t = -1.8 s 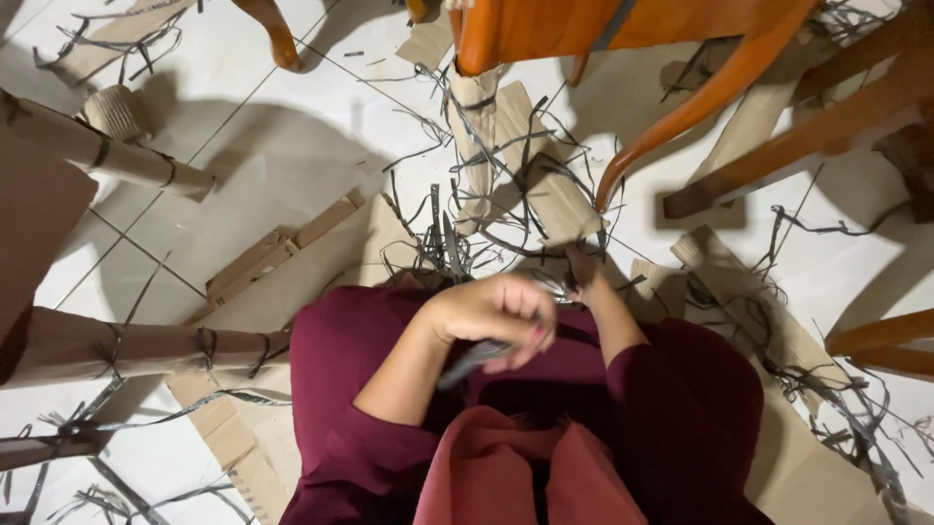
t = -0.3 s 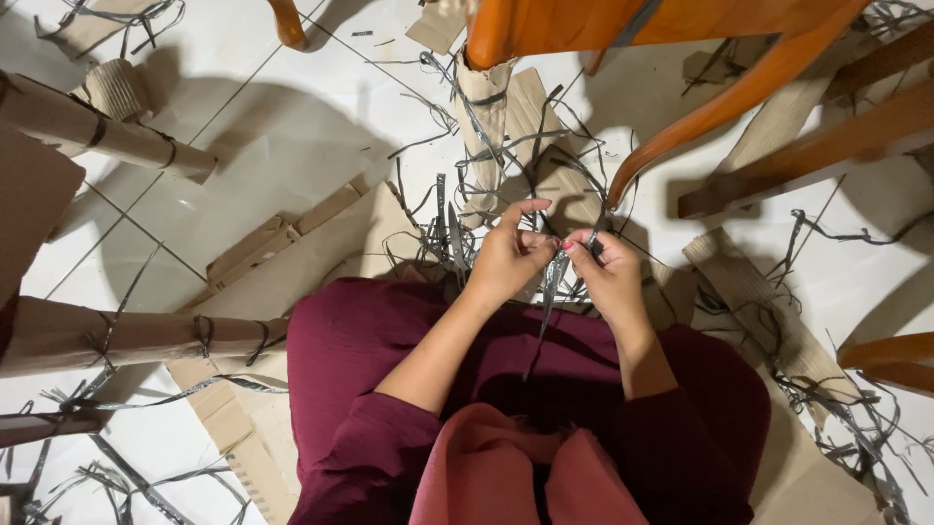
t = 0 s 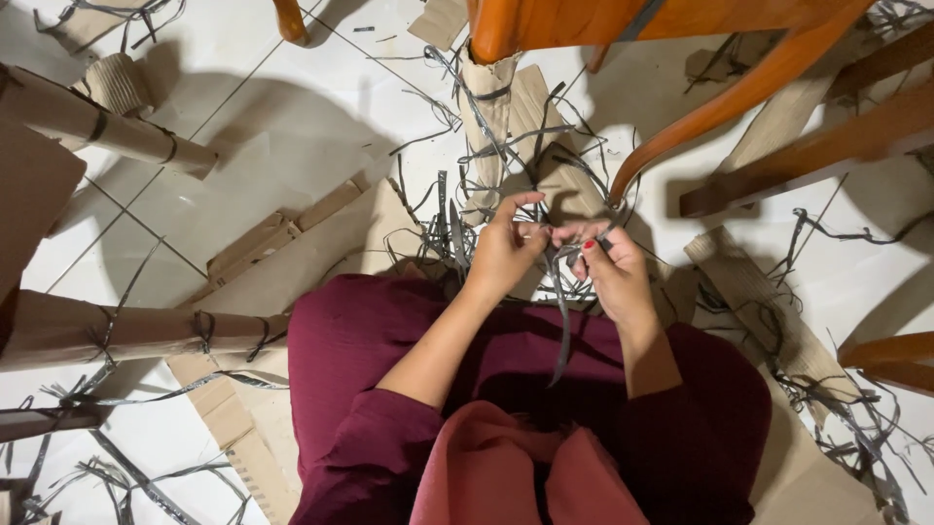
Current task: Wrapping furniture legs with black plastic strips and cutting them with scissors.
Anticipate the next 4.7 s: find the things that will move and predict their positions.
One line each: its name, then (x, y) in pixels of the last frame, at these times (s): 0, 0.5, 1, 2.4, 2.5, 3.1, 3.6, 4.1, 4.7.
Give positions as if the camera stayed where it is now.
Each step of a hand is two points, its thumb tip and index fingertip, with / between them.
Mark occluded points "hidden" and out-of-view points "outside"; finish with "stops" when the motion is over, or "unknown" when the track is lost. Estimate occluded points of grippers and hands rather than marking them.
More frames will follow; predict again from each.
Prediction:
orange wooden chair: (642, 17) (642, 17) (642, 17) (642, 17) outside outside outside (629, 21) (629, 21)
brown cardboard piece: (555, 157) (555, 157) (555, 157) (555, 157) (555, 157) (555, 157) (555, 157) (555, 157) (520, 166)
black plastic strip: (559, 284) (551, 241) (607, 227) (594, 199) (590, 194) (573, 188) (569, 231) (567, 264) (571, 277)
left hand: (542, 238)/(539, 200) (517, 219)/(538, 207) (513, 314)/(505, 305) (525, 286)/(515, 265) (509, 269)/(479, 253) (462, 187)/(454, 184) (446, 170)/(437, 163) (568, 263)/(562, 259) (520, 220)/(504, 205)
right hand: (586, 233)/(581, 235) (562, 250)/(565, 272) (654, 220)/(634, 220) (591, 210)/(625, 204) (607, 205)/(647, 189) (592, 207)/(607, 196) (579, 224)/(594, 215) (564, 297)/(573, 292) (567, 288)/(572, 278)

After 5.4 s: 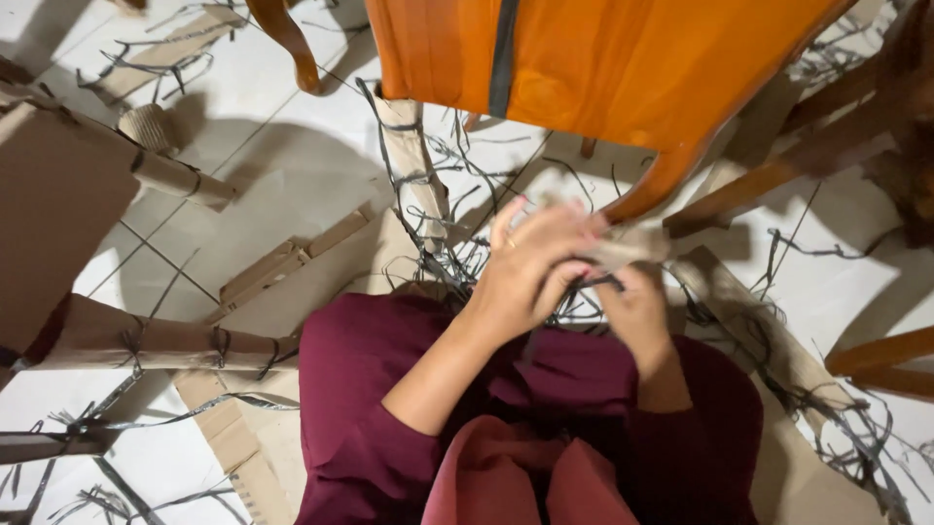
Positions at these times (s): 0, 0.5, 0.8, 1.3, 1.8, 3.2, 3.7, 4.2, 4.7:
brown cardboard piece: (601, 233) (634, 257) (614, 239) (623, 241) (623, 234) (587, 242) (660, 235) (627, 214) (660, 204)
black plastic strip: (595, 280) (606, 288) (611, 268) (617, 261) (631, 252) (638, 255) (592, 273) (619, 244) (631, 263)
left hand: (588, 264)/(594, 243) (555, 324)/(555, 278) (589, 337)/(560, 329) (540, 369)/(539, 339) (600, 250)/(568, 210) (511, 248)/(501, 252) (558, 259)/(562, 254) (566, 240)/(562, 222) (643, 222)/(648, 197)
right hand: (583, 276)/(593, 281) (638, 247)/(649, 249) (615, 257)/(629, 279) (630, 246)/(635, 254) (624, 242)/(626, 248) (632, 256)/(630, 247) (593, 259)/(581, 256) (618, 243)/(624, 246) (611, 263)/(650, 232)

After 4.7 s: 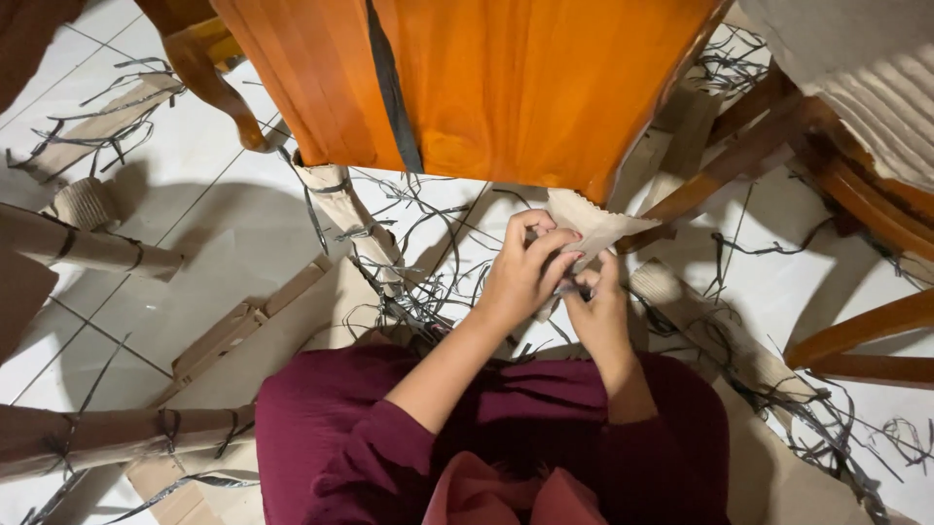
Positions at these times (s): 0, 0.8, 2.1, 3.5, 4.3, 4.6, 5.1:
brown cardboard piece: (587, 236) (577, 224) (569, 222) (587, 200) (597, 200) (604, 204) (589, 213)
black plastic strip: (581, 286) (592, 285) (605, 229) (614, 223) (593, 217) (571, 205) (591, 205)
left hand: (577, 252)/(577, 229) (574, 248)/(569, 239) (558, 202)/(556, 184) (605, 221)/(615, 216) (598, 219)/(601, 226) (588, 216)/(579, 196) (588, 213)/(560, 215)
right hand: (561, 289)/(595, 254) (597, 313)/(594, 279) (571, 223)/(586, 222) (615, 218)/(617, 219) (604, 224)/(603, 225) (596, 237)/(594, 227) (616, 214)/(603, 221)

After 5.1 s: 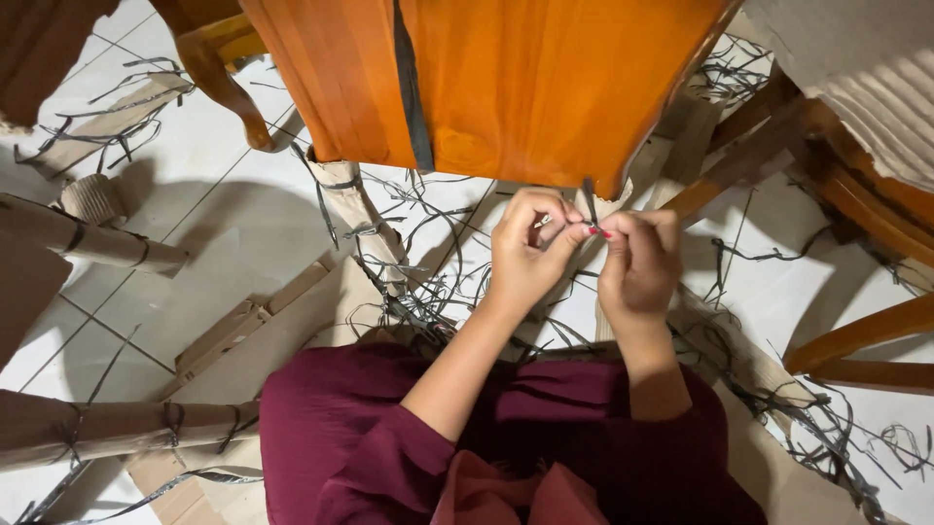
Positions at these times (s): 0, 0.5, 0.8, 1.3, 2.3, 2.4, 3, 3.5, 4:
left hand: (588, 220)/(561, 222) (599, 229)/(589, 216) (593, 233)/(587, 229) (570, 244)/(567, 245) (515, 213)/(528, 206) (513, 212)/(527, 203) (576, 219)/(581, 232) (592, 230)/(595, 229) (579, 224)/(581, 227)
right hand: (614, 222)/(601, 229) (608, 225)/(605, 231) (604, 224)/(598, 230) (618, 218)/(613, 224) (634, 198)/(629, 213) (631, 198)/(628, 212) (606, 203)/(611, 207) (588, 238)/(602, 244) (594, 230)/(598, 228)

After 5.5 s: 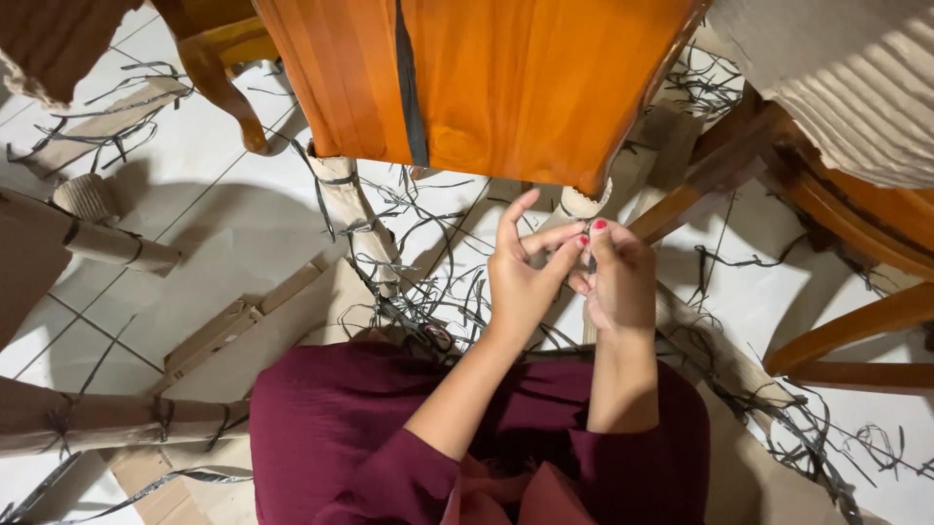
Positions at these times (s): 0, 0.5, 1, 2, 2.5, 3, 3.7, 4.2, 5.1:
black plastic strip: hidden hidden hidden (486, 341) (515, 319) (552, 321) (600, 247) (585, 247) (532, 272)
left hand: (581, 244)/(535, 192) (566, 234)/(537, 209) (553, 214)/(526, 218) (453, 360)/(457, 350) (509, 322)/(506, 316) (492, 308)/(497, 305) (499, 246)/(506, 236) (498, 222)/(516, 219) (526, 281)/(533, 292)
right hand: (601, 219)/(579, 226) (589, 232)/(590, 227) (618, 228)/(614, 223) (507, 336)/(504, 338) (529, 329)/(521, 322) (604, 342)/(612, 337) (592, 246)/(592, 230) (577, 248)/(579, 241) (544, 284)/(553, 262)

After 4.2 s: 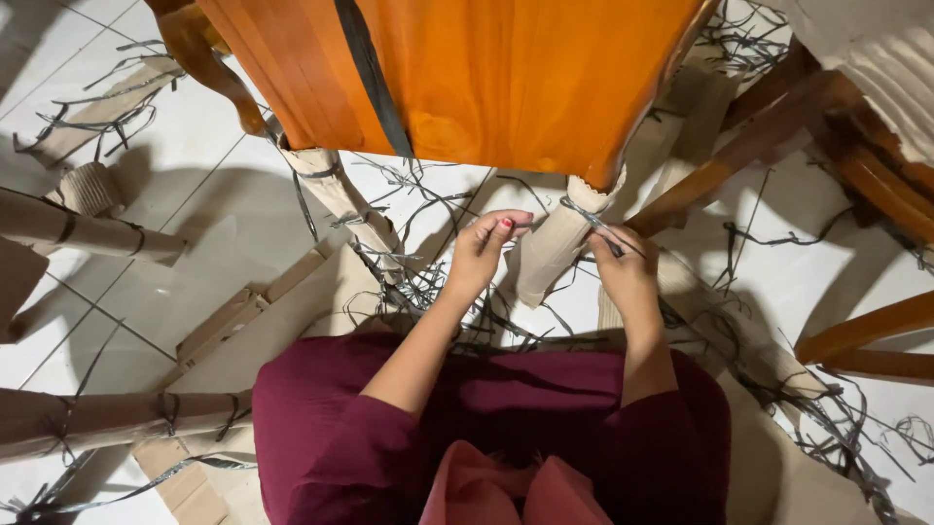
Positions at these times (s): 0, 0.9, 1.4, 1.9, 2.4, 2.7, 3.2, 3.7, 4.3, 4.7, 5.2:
black plastic strip: (601, 242) (543, 270) (539, 269) (556, 273) (567, 283) (564, 267) (558, 269) (560, 278) (551, 279) (539, 279) (548, 273)
left hand: (506, 217)/(525, 212) (536, 280)/(544, 292) (541, 313)/(534, 313) (556, 294)/(555, 300) (560, 279)/(580, 276) (551, 273)/(562, 281) (553, 275)/(554, 280) (554, 283)/(557, 294) (551, 282)/(545, 291) (546, 277)/(539, 284) (538, 252)/(536, 254)
right hand: (594, 242)/(596, 233) (557, 282)/(566, 259) (550, 268)/(558, 248) (567, 272)/(565, 263) (562, 293)/(562, 288) (579, 279)/(562, 266) (570, 271)/(570, 269) (560, 283)/(564, 265) (549, 274)/(554, 269) (571, 270)/(552, 272) (564, 287)/(556, 302)

